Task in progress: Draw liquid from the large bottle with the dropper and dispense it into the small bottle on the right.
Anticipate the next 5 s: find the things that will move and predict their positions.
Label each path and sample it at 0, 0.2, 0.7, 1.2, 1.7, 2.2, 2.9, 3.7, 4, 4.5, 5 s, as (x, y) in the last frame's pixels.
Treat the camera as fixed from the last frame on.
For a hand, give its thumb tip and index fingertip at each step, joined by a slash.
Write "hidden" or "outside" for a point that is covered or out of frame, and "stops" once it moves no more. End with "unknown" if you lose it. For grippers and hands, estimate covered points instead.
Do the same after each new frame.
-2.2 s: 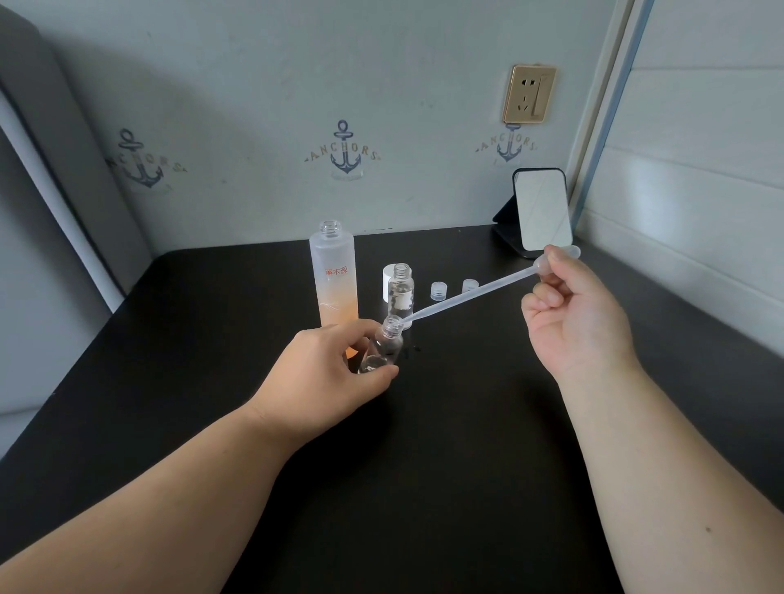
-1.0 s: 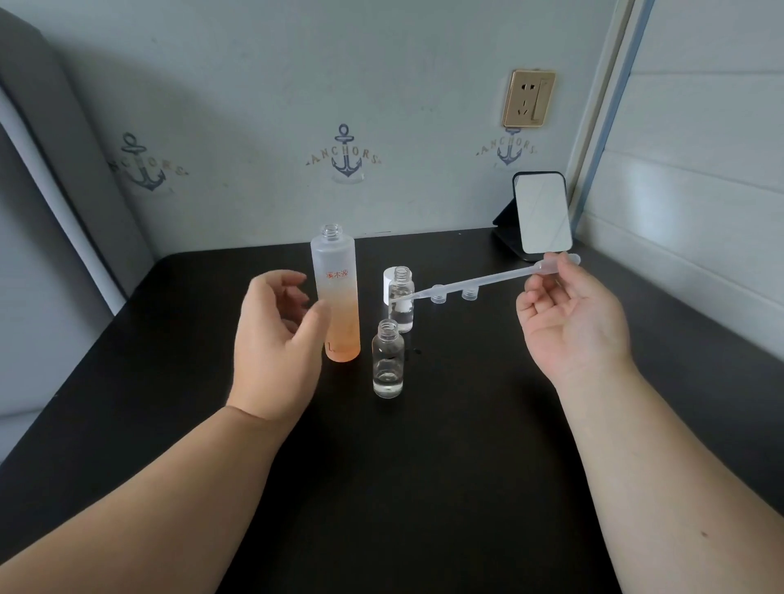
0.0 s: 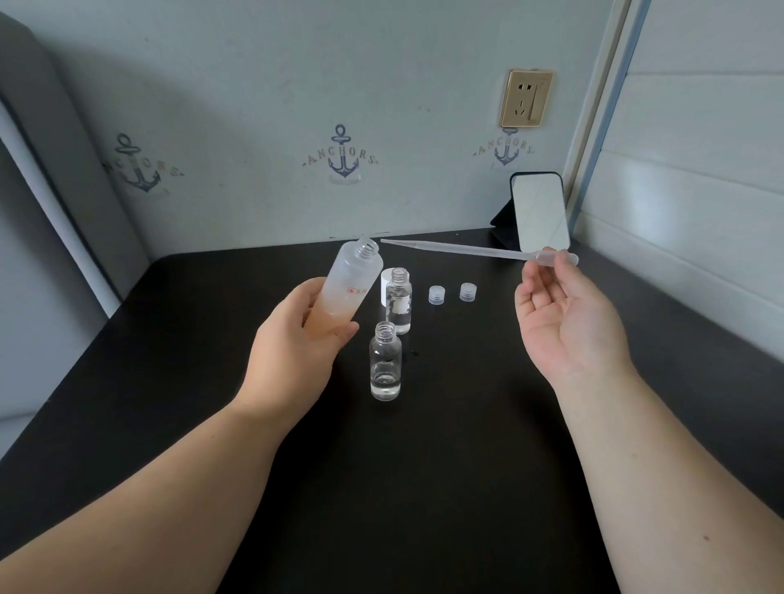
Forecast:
large frosted orange bottle: (343, 291) (344, 294) (351, 308) (362, 317) (364, 318) (359, 312) (335, 288) stops
clear plastic dropper: (478, 251) (481, 256) (478, 271) (448, 296) (444, 297) (457, 282) (483, 259) (488, 289) stops
left hand: (351, 322)/(340, 286) (351, 323)/(347, 286) (341, 335)/(336, 287) (349, 339)/(350, 293) (352, 337)/(353, 291) (347, 337)/(343, 288) (341, 316)/(329, 290) (357, 320)/(325, 289) (298, 310)/(299, 292) (403, 372)/(385, 337) (393, 370)/(390, 353)
right hand: (547, 254)/(541, 254) (547, 255)/(537, 253) (534, 261)/(534, 258) (468, 287)/(467, 281) (464, 292)/(455, 285) (507, 269)/(496, 261) (551, 260)/(551, 261) (543, 263)/(537, 266) (543, 261)/(537, 260) stops

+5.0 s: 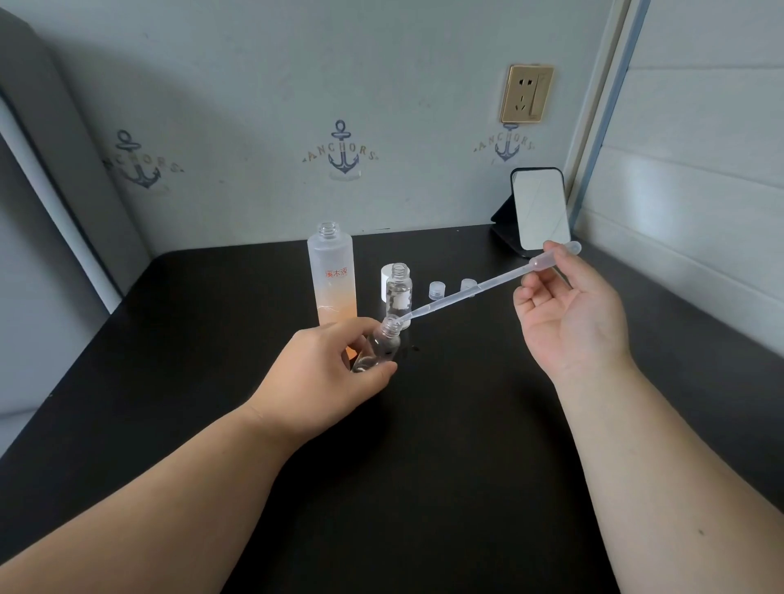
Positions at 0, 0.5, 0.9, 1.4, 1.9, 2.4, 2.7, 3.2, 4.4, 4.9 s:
large frosted orange bottle: (334, 288) (334, 288) (334, 288) (334, 288) (334, 288) (334, 288) (334, 288) (335, 291) (356, 309) (364, 317)
clear plastic dropper: (491, 283) (490, 285) (487, 288) (487, 289) (493, 278) (491, 278) (488, 275) (480, 257) (468, 275) (446, 295)
left hand: (393, 365)/(390, 347) (391, 367)/(390, 343) (391, 368)/(393, 343) (394, 369)/(391, 340) (400, 369)/(385, 352) (378, 325)/(372, 331) (330, 309)/(302, 273) (354, 316)/(333, 284) (342, 336)/(343, 288) (352, 337)/(353, 292)
right hand: (544, 252)/(539, 253) (540, 252)/(538, 253) (536, 255)/(536, 256) (535, 255)/(540, 258) (552, 252)/(546, 251) (553, 255)/(549, 259) (549, 257)/(545, 259) (545, 252)/(540, 257) (517, 261)/(513, 261) (462, 288)/(459, 285)

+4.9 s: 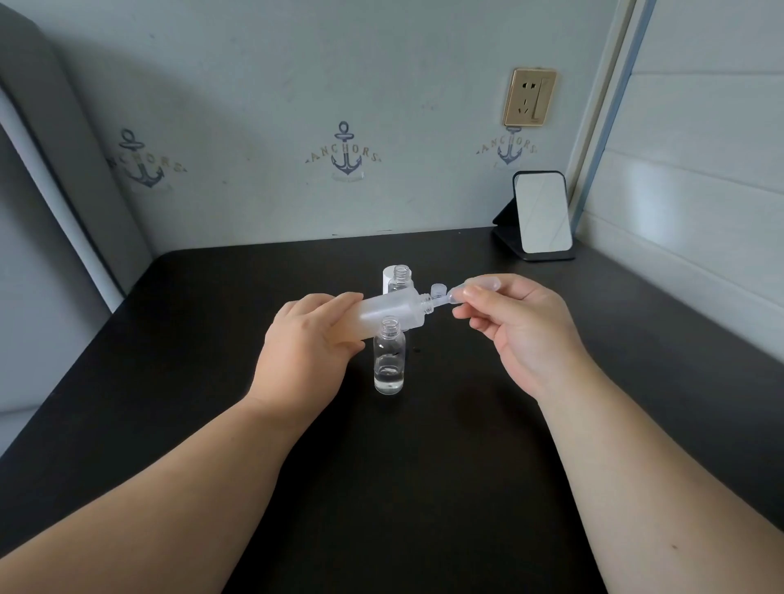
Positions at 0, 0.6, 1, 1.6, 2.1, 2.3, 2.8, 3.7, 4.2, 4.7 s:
large frosted orange bottle: (366, 318) (365, 316) (362, 313) (344, 297) (335, 293) stops
clear plastic dropper: (448, 298) (448, 296) (461, 283) (488, 262) (487, 286) stops
left hand: (354, 339)/(356, 293) (353, 338)/(352, 291) (349, 338)/(345, 289) (344, 323)/(339, 288) (356, 318)/(326, 284) (361, 319)/(326, 284) (338, 317)/(342, 313) (395, 365)/(394, 338) (396, 365)/(393, 337) (395, 364)/(393, 346)
right hand: (464, 291)/(461, 288) (467, 291)/(465, 285) (507, 268)/(500, 266) (555, 258)/(562, 262) (545, 261)/(541, 261) (548, 260)/(543, 261) (548, 258)/(542, 258) (546, 256)/(544, 265) (543, 257)/(545, 265) (546, 258)/(550, 260)

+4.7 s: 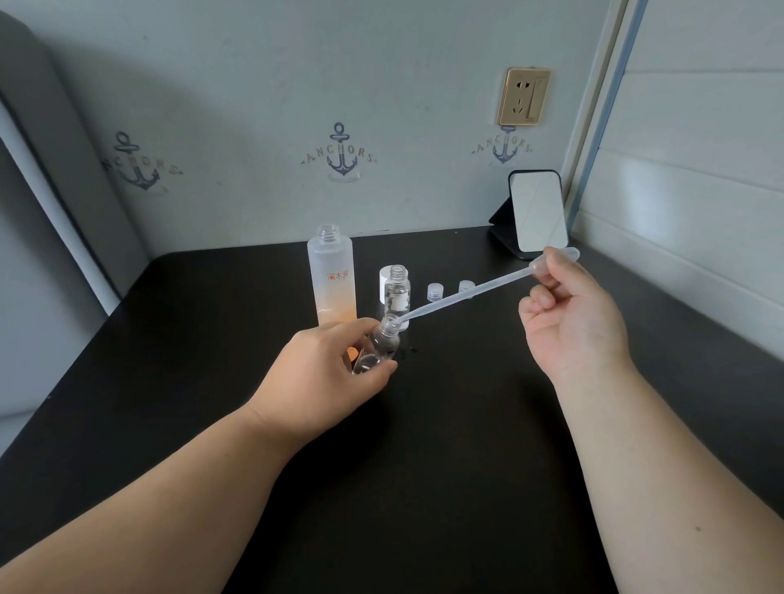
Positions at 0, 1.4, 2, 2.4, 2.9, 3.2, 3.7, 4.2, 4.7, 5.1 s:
large frosted orange bottle: (334, 290) (335, 294) (343, 290) (344, 300) (357, 314) (363, 316) (359, 314) (355, 311) (345, 295) (335, 295)
clear plastic dropper: (488, 285) (475, 274) (477, 249) (481, 263) (450, 287) (438, 296) (445, 289) (461, 277) (485, 259) (487, 279)
left hand: (391, 364)/(390, 346) (356, 319)/(329, 287) (351, 320)/(345, 284) (334, 326)/(329, 285) (346, 336)/(345, 290) (351, 336)/(350, 291) (352, 335)/(347, 290) (346, 336)/(340, 288) (343, 322)/(336, 290) (354, 316)/(328, 289)
right hand: (541, 256)/(545, 259) (537, 260)/(529, 261) (546, 252)/(535, 252) (540, 256)/(540, 259) (476, 279)/(479, 277) (448, 291)/(447, 288) (474, 281)/(463, 279) (509, 264)/(504, 262) (549, 257)/(546, 261) (546, 258)/(543, 263)

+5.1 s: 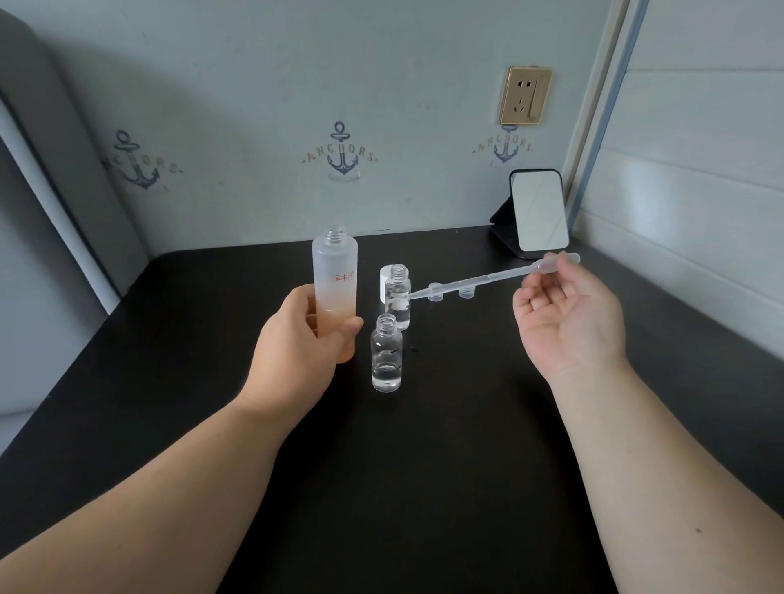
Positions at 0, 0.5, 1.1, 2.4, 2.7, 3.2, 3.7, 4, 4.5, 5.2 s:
clear plastic dropper: (488, 278) (488, 284) (491, 283) (486, 285) (487, 286) (487, 282) (481, 275) (472, 262) (478, 252) (485, 258)
left hand: (354, 315)/(328, 288) (333, 307)/(317, 285) (402, 356)/(385, 319) (393, 360)/(389, 333) (393, 359)/(390, 339) (402, 365)/(387, 329) (344, 310)/(306, 272) (357, 316)/(331, 287) (351, 316)/(345, 284) (337, 321)/(333, 283)

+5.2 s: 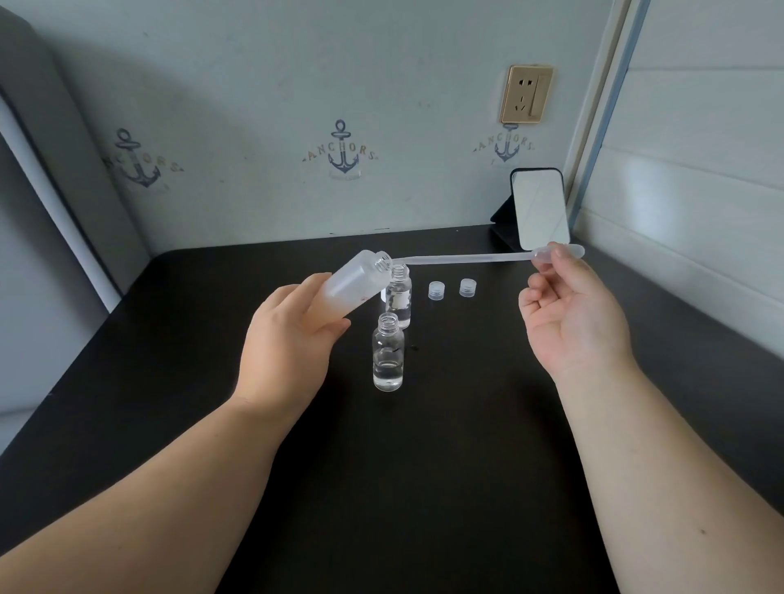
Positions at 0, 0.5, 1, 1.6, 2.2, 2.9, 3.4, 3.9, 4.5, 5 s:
large frosted orange bottle: (343, 294) (358, 309) (363, 314) (360, 313) (348, 302) (336, 294) stops
clear plastic dropper: (486, 257) (451, 285) (440, 296) (453, 286) (484, 266) (485, 282) stops
left hand: (338, 320)/(334, 282) (349, 332)/(346, 285) (354, 332)/(351, 286) (353, 332)/(348, 285) (343, 326)/(331, 280) (355, 313)/(331, 287) (323, 301)/(311, 282) (401, 350)/(390, 323) (396, 364)/(392, 340) (396, 363)/(394, 339)
right hand: (546, 252)/(546, 252) (477, 279)/(476, 277) (449, 294)/(446, 292) (490, 271)/(477, 270) (543, 255)/(540, 261) (547, 254)/(541, 260) (545, 251)/(542, 257) (550, 250)/(546, 255) (545, 251)/(544, 263) (543, 254)/(547, 259)

